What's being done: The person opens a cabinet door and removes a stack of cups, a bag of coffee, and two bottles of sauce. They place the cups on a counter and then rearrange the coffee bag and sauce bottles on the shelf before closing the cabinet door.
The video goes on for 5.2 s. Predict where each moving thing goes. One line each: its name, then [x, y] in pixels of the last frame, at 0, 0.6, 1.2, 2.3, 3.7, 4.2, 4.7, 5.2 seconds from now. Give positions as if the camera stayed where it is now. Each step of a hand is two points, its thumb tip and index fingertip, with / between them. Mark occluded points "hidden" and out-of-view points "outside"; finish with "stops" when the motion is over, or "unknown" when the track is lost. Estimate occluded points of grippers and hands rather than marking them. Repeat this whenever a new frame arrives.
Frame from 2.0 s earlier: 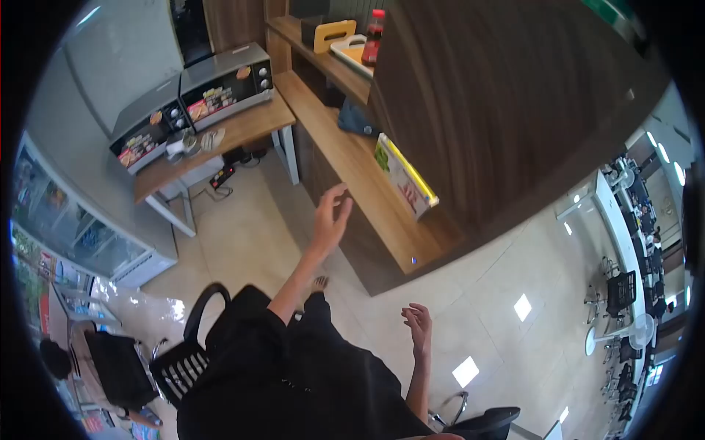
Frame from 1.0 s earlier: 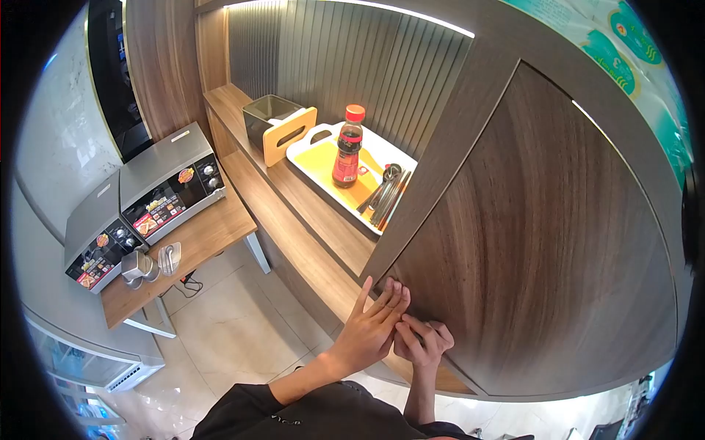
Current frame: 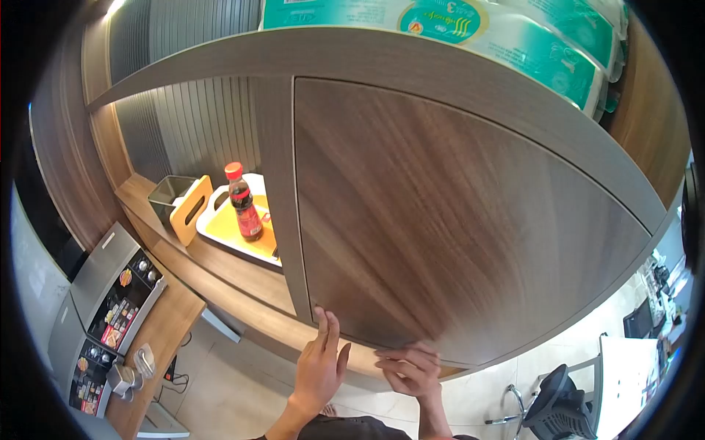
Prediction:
dark wooden cabinet door: [452, 220] [452, 221] [447, 225] [424, 265] [496, 350] [577, 415] [569, 408] [568, 403]
left hand: [346, 349]/[331, 313] [337, 343]/[321, 314] [318, 323]/[310, 308] [311, 410]/[294, 396] outside/[301, 431] outside outside outside
right hand: [386, 360]/[382, 363] [399, 352]/[392, 355] [389, 400]/[384, 399] [370, 432]/[369, 410] [355, 424]/[337, 412] outside outside outside

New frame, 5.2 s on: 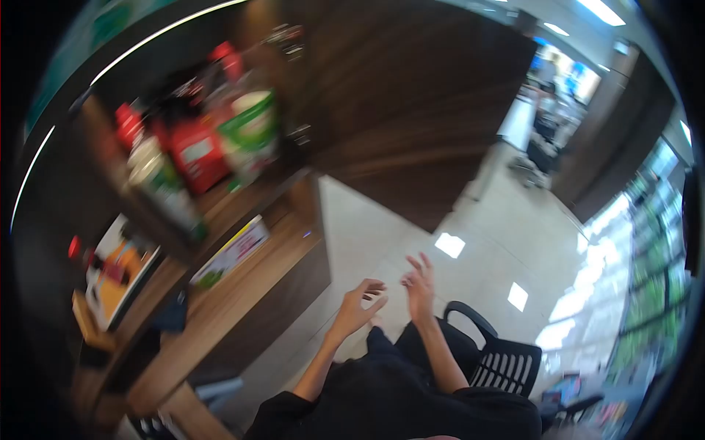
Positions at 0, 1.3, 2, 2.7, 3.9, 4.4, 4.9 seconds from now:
tall pack of paper cups: [163, 185] [157, 178] [263, 235] [221, 355] [193, 329] [192, 319] [192, 319]
loose green-banded bag of paper cups: [247, 130] [247, 130] [247, 130] [247, 130] [247, 130] [247, 130] [237, 146]
left hand: [386, 298]/[381, 285] [196, 212]/[165, 205] [267, 274]/[239, 272] [242, 377]/[217, 365] [202, 340]/[185, 334] [248, 247]/[233, 234] [260, 204]/[231, 191]
right hand: [413, 273]/[421, 254] [179, 221]/[179, 189] [277, 290]/[260, 265] [231, 361]/[227, 349] [287, 342]/[290, 333] [274, 186]/[279, 162] [268, 184]/[274, 148]

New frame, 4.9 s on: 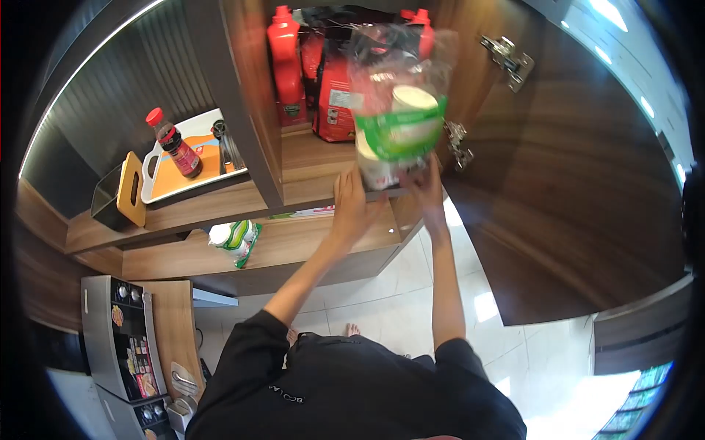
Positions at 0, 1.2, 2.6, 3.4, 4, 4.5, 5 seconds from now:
loose green-banded bag of paper cups: [399, 126] [160, 350] [160, 342] stops
opened red and black coffee bag: [339, 99] [339, 99] [339, 99] [371, 111] [325, 267] [215, 311] [182, 251]
left hand: [382, 194]/[362, 163] [173, 361]/[163, 367] [345, 166]/[323, 135] [337, 158]/[318, 149] [309, 304]/[303, 309] [220, 341]/[224, 349] [174, 270]/[171, 268]
right hand: [400, 180]/[426, 148] [170, 340]/[168, 337] [393, 153]/[411, 136] [402, 149]/[415, 135] [379, 264]/[387, 273] [241, 293]/[248, 295] [201, 252]/[205, 252]

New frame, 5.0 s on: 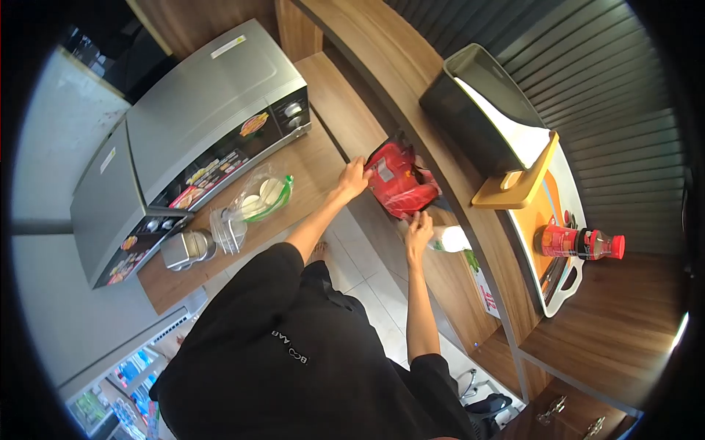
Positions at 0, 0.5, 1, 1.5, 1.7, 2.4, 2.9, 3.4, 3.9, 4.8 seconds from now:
opened red and black coffee bag: [401, 179] [403, 197] stops
large red plastic bottle: [609, 368] [609, 368] [609, 368] [609, 368] [609, 368] [605, 362] [599, 357] [594, 365] [596, 356] [518, 404]
left hand: [368, 173]/[367, 164] [374, 277]/[365, 275] [485, 402]/[497, 410] [562, 376]/[571, 354] [574, 375]/[586, 355] [581, 366]/[598, 346] [585, 367]/[595, 354] [586, 373]/[588, 369] [593, 363]/[596, 351] [504, 409]/[517, 397]
right hand: [416, 213]/[418, 216] [366, 302]/[367, 298] [490, 400]/[494, 400] [553, 361]/[567, 360] [570, 361]/[578, 363] [579, 364]/[588, 367] [579, 368]/[589, 368] [579, 364]/[587, 364] [578, 367]/[578, 364] [563, 371]/[565, 366]

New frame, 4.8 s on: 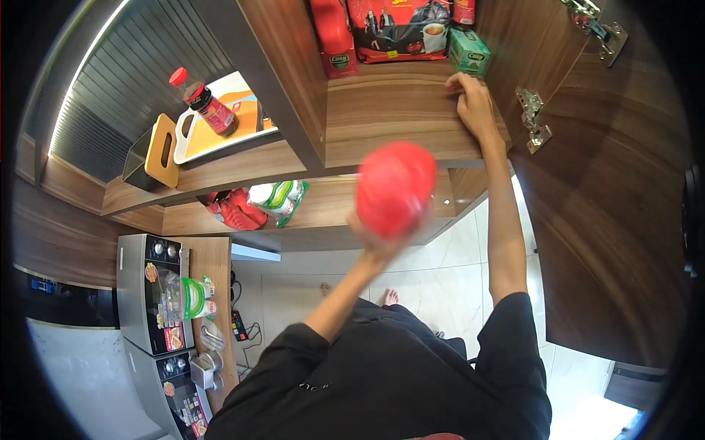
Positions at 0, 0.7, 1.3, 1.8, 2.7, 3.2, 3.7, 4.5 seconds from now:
large red plastic bottle: [394, 189] [382, 266] [362, 190] stops
large red plastic bottle: [330, 6] [330, 6] [330, 6] [330, 6] [331, 4] [360, 47] [423, 224] [309, 210]
left hand: [422, 215]/[401, 186] [373, 285]/[368, 262] [292, 268]/[283, 258] [311, 196]/[273, 181] [308, 105]/[266, 103] [312, 105]/[271, 101] [388, 223]/[372, 201] [315, 217]/[299, 201]
right hand: [465, 89]/[453, 84] [366, 275]/[378, 254] [345, 185]/[365, 177] [363, 198]/[371, 182] [325, 45]/[353, 7] [335, 73]/[354, 45] [396, 245]/[404, 216] [320, 214]/[312, 199]

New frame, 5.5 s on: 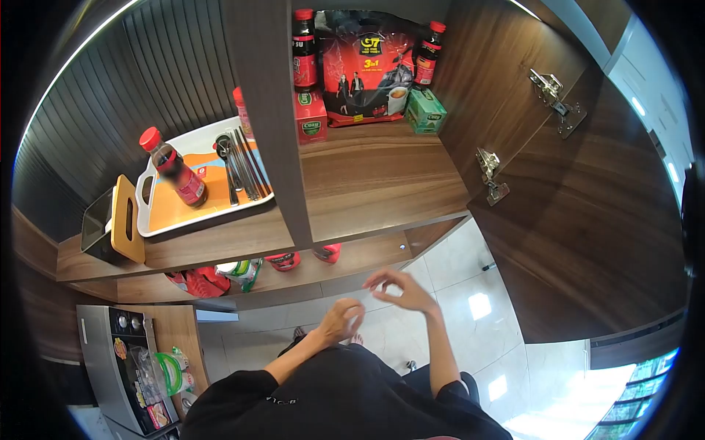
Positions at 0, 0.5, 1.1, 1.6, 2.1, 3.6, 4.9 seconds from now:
green tea box: [425, 111] [425, 111] [423, 106] [422, 106] [422, 108] [435, 185] [449, 169]
dark sauce bottle with red cap: [427, 56] [427, 56] [427, 56] [427, 56] [427, 56] [448, 100] [364, 246]
left hand: [361, 315]/[362, 308] [412, 179]/[410, 170] [409, 154]/[402, 149] [408, 151]/[400, 143] [406, 152]/[399, 144] [474, 141]/[457, 123] [321, 335]/[299, 328]
right hand: [374, 295]/[369, 283] [414, 154]/[424, 135] [425, 135]/[425, 121] [428, 143]/[427, 128] [429, 140]/[440, 111] [465, 190]/[485, 163] [356, 251]/[366, 238]

